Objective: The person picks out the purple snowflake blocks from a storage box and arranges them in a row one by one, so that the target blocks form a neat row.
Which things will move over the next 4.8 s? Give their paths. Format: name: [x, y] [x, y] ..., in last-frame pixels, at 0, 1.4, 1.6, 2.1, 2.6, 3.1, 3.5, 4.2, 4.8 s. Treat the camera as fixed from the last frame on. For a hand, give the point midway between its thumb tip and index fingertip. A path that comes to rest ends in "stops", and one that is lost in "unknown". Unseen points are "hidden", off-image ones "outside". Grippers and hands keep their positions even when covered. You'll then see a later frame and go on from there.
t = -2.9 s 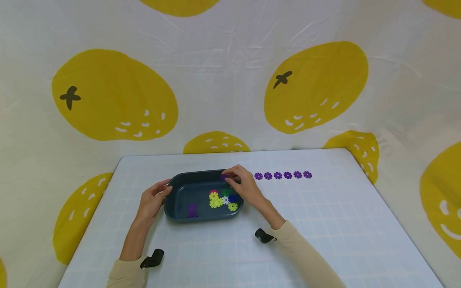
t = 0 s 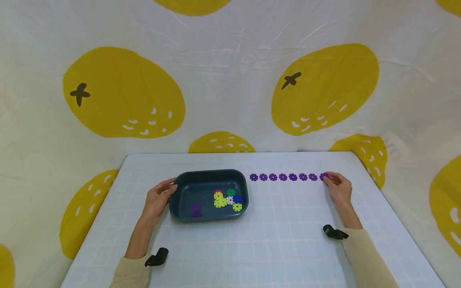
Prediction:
right hand: [328, 175] [309, 173] [299, 174] [272, 175] [244, 180] [223, 188] [206, 197] [194, 211] [196, 212]

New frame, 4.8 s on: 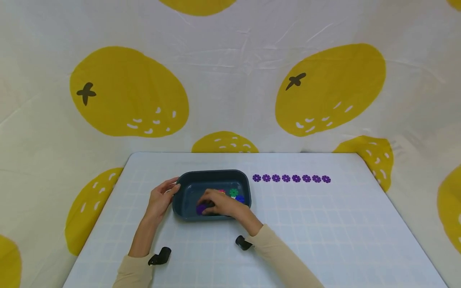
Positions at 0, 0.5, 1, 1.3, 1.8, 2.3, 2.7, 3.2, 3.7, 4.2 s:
purple snowflake block: [201, 210] [205, 204] [216, 195] [222, 188] [243, 178] [270, 170] [286, 169] [308, 169] [325, 175] [335, 178]
right hand: [198, 212] [202, 206] [213, 196] [222, 190] [244, 178] [271, 170] [289, 169] [312, 169] [329, 174] [338, 176]

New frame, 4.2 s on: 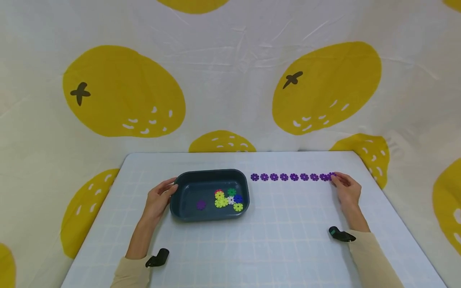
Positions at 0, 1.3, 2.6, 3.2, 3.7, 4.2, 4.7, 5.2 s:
right hand: [336, 174] [329, 173] [267, 175] [234, 180] [213, 190] [197, 204] [199, 208] [198, 202]

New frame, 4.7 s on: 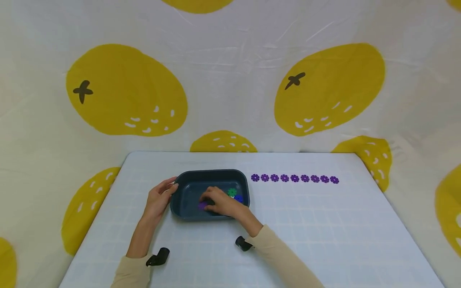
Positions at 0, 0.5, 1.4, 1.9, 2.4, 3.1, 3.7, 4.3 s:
purple snowflake block: [202, 206] [202, 200] [231, 172] [254, 166] [278, 167] [312, 169] [338, 175] [346, 180]
right hand: [200, 207] [198, 201] [232, 173] [256, 166] [282, 167] [315, 169] [343, 175] [350, 180]

